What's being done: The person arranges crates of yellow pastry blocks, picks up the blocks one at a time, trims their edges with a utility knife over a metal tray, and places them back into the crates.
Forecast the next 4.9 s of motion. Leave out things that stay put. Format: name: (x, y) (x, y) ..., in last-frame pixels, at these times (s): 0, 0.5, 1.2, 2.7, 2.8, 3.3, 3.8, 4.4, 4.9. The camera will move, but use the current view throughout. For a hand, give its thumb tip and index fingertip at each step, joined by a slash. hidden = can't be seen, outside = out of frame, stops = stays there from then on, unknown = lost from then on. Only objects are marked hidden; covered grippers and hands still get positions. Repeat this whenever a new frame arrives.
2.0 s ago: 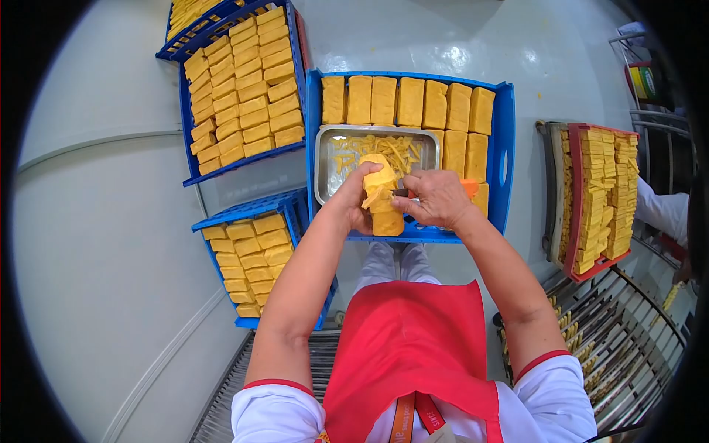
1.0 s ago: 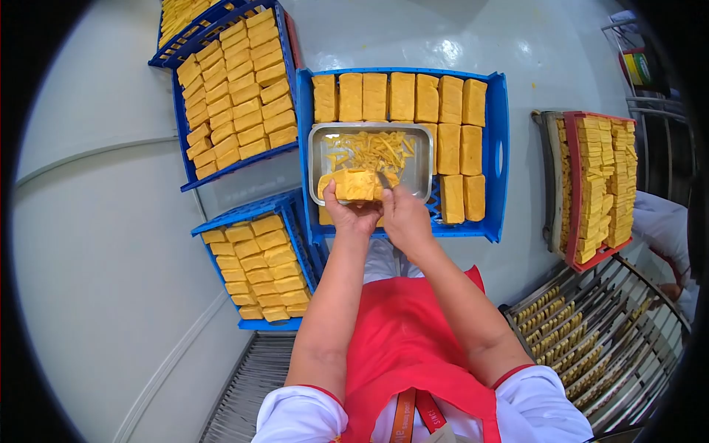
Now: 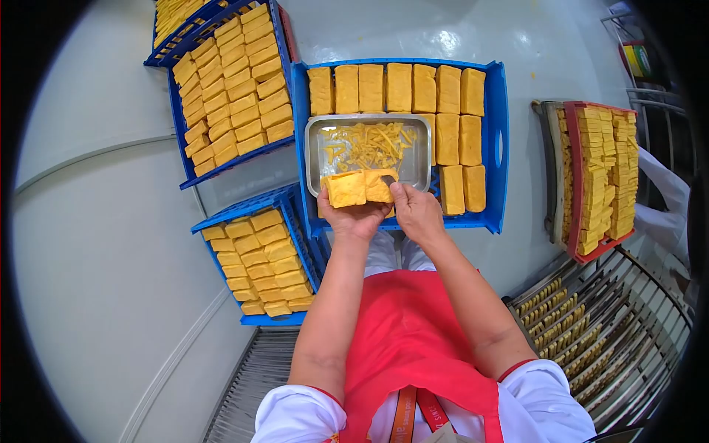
orange utility knife: (403, 197) (403, 199) (440, 219) (486, 226) (485, 229) (490, 245) (433, 194) (444, 230) (428, 229)
metal tray with trimmings: (368, 155) (368, 155) (368, 155) (374, 140) (374, 140) (374, 140) (364, 143) (376, 193) (376, 192)
pair of yellow pastry blocks: (361, 187) (362, 189) (349, 195) (403, 193) stops
yellow pastry block: (452, 190) (452, 190) (452, 190) (452, 190) (452, 190) (456, 189) (348, 189) (365, 213) (372, 221)
left hand: (322, 184)/(356, 166) (325, 187)/(356, 167) (375, 221)/(313, 174) (431, 196)/(387, 183) (431, 205)/(394, 190) (468, 200)/(439, 179) (347, 193)/(335, 179) (344, 205)/(361, 204) (353, 206)/(369, 209)
right hand: (394, 185)/(398, 197) (389, 183)/(397, 201) (419, 176)/(420, 193) (480, 206)/(488, 203) (478, 209)/(487, 206) (492, 229)/(487, 233) (422, 170)/(430, 171) (432, 200)/(429, 212) (399, 222)/(416, 228)

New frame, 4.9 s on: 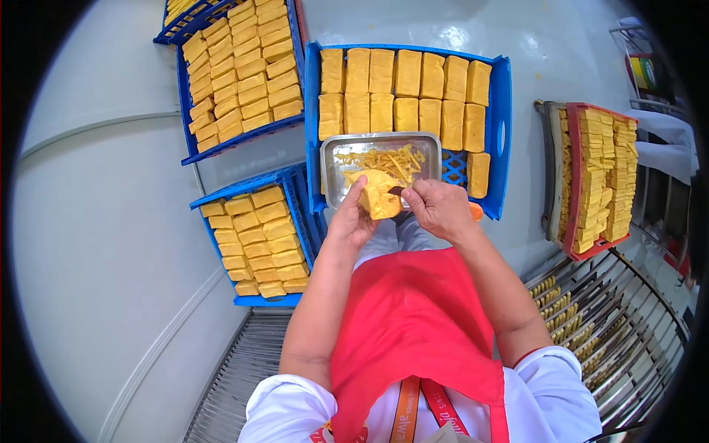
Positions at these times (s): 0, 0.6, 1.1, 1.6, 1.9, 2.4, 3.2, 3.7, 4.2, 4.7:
orange utility knife: (434, 202) (428, 202) (422, 197) (425, 199) (422, 192) (480, 220) (516, 238) (498, 216) (456, 201) (439, 196)
yellow pastry block: (378, 194) (375, 188) (376, 191) (378, 193) (367, 187) (441, 210) (449, 174) stops
yellow pastry block: (477, 175) (477, 175) (477, 175) (477, 175) (477, 175) (477, 175) (481, 166) (454, 191) (402, 187) (391, 179)
left hand: (361, 176)/(375, 182) (361, 175)/(371, 176) (378, 209)/(360, 184) (377, 202)/(366, 183) (367, 202)/(354, 182) (448, 212)/(427, 193) (487, 183)/(468, 156) (450, 172)/(447, 181) (394, 163)/(404, 175) (381, 156)/(390, 166)
right hand: (406, 192)/(422, 200) (401, 196)/(414, 211) (403, 188)/(415, 198) (396, 194)/(415, 206) (394, 190)/(414, 198) (468, 196)/(472, 202) (512, 220)/(507, 228) (487, 202)/(488, 214) (422, 194)/(437, 203) (405, 185)/(422, 197)

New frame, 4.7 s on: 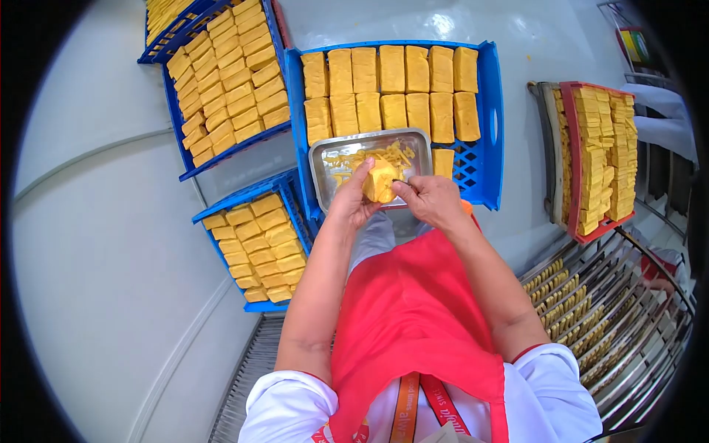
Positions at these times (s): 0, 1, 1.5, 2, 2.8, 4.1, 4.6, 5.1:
orange utility knife: (430, 195) (430, 203) (429, 203) (433, 207) (437, 212) (478, 202) (472, 199) (460, 194)
metal tray with trimmings: (371, 169) (371, 169) (371, 169) (371, 169) (371, 169) (411, 176) (413, 172) (420, 170)
yellow pastry block: (381, 181) (378, 191) (380, 191) (373, 196) (416, 195) (473, 157) stops
yellow pastry block: (318, 120) (318, 120) (318, 120) (318, 120) (318, 120) (319, 112) (333, 116) (410, 194)
left hand: (368, 159)/(379, 167) (381, 205)/(368, 178) (378, 205)/(372, 178) (369, 209)/(364, 182) (409, 200)/(404, 192) (332, 123)/(305, 118) (335, 130)/(315, 117) (410, 217)/(404, 179)
right hand: (393, 188)/(413, 197) (407, 189)/(418, 199) (402, 194)/(411, 208) (401, 194)/(413, 202) (413, 215)/(431, 185) (466, 186)/(481, 184) (463, 172)/(462, 179) (440, 196)/(453, 190)

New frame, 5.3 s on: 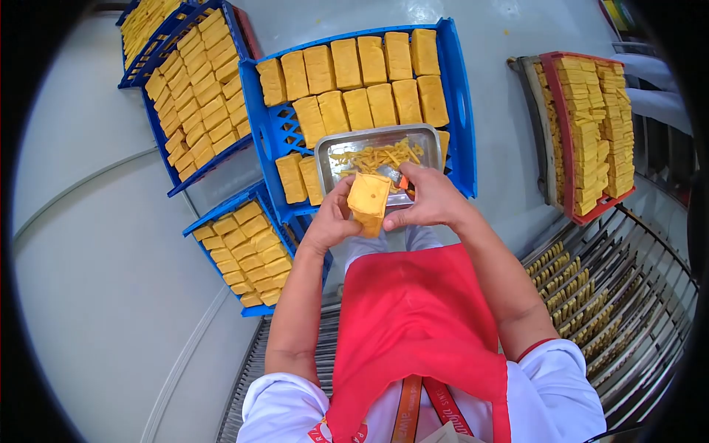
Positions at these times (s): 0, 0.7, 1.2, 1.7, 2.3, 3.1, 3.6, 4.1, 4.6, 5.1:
orange utility knife: (410, 189) (414, 196) (404, 196) (421, 196) (411, 228) (411, 231) (423, 214) (417, 205) (414, 200) (407, 200)
yellow pastry block: (368, 200) (364, 179) (368, 177) (367, 186) (367, 184) (367, 189) (357, 194) (367, 202) (365, 194) (367, 188)
left hand: (364, 228)/(367, 179) (387, 198)/(357, 170) (385, 190)/(351, 175) (365, 200)/(353, 176) (366, 199)/(357, 177) (367, 203)/(356, 180) (335, 181)/(349, 180) (349, 183)/(362, 186) (354, 174)/(368, 180) (356, 170)/(373, 177)
right hand: (385, 228)/(407, 185) (381, 189)/(399, 197) (374, 190)/(392, 200) (393, 181)/(403, 194) (389, 179)/(391, 212) (387, 189)/(395, 219) (405, 184)/(408, 201) (383, 198)/(400, 206) (390, 188)/(403, 202) (376, 212)/(403, 202)

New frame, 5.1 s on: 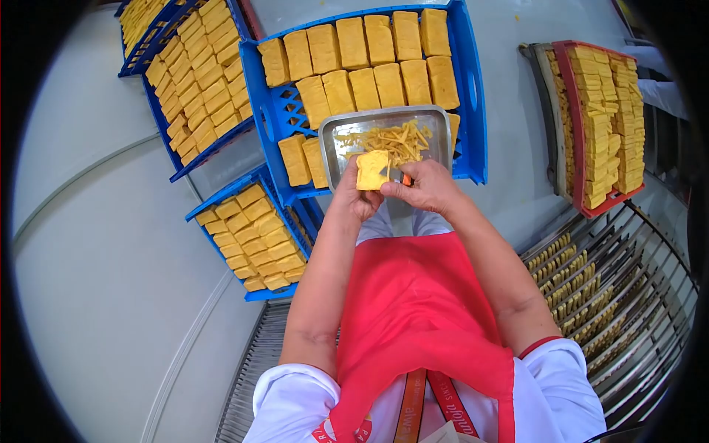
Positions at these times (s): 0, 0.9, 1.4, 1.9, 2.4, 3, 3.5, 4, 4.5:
orange utility knife: (414, 184) (427, 172) (436, 176) (397, 188) (397, 223) (410, 202) (403, 209) (426, 187) (418, 208)
yellow pastry block: (372, 171) (283, 110) stops
yellow pastry block: (312, 101) (312, 94) (310, 96) (344, 182) (366, 186) (354, 194) (359, 192) (344, 186) (364, 186)
left hand: (362, 152)/(380, 159) (325, 100)/(298, 94) (326, 110)/(292, 99) (367, 190)/(321, 174) (375, 197)/(337, 184) (357, 204)/(332, 182) (359, 201)/(338, 185) (350, 182)/(325, 172) (341, 174)/(360, 170)
right hand: (381, 196)/(410, 186) (412, 168)/(425, 165) (426, 163)/(431, 170) (353, 216)/(391, 188) (365, 225)/(387, 219) (386, 193)/(400, 203) (377, 200)/(389, 215) (403, 179)/(421, 194) (389, 196)/(402, 204)

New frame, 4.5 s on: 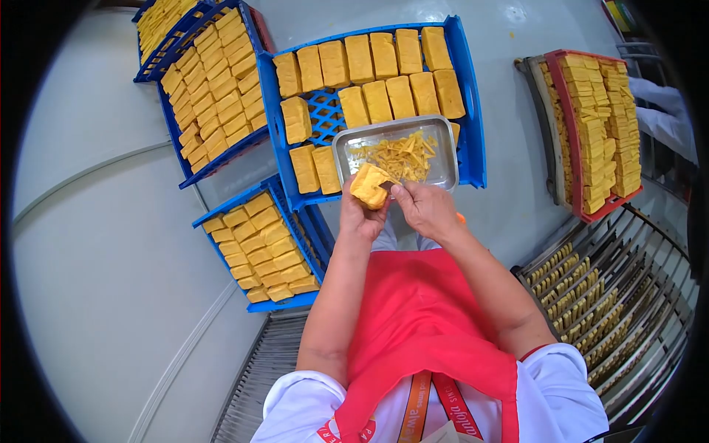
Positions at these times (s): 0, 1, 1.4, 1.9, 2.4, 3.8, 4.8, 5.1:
orange utility knife: (422, 202) (433, 198) (433, 192) (439, 201) (432, 191) (453, 184) (455, 179) (447, 171)
yellow pastry block: (371, 186) (395, 171) (387, 193) (391, 195) (387, 192) (322, 101) stops
pair of yellow pastry blocks: (366, 104) (366, 104) (366, 104) (366, 104) (366, 104) (367, 102) (355, 87) (360, 120)
left hand: (349, 173)/(367, 171) (390, 185)/(379, 170) (391, 219)/(378, 171) (391, 219)/(383, 175) (388, 215)/(382, 174) (378, 107)/(330, 98) (364, 105)/(324, 68) (374, 153)/(325, 89)
right hand: (395, 189)/(407, 200) (399, 178)/(408, 172) (415, 176)/(418, 190) (401, 193)/(417, 202) (390, 208)/(424, 195) (436, 176)/(450, 179) (450, 172)/(452, 173) (435, 157)/(439, 167)

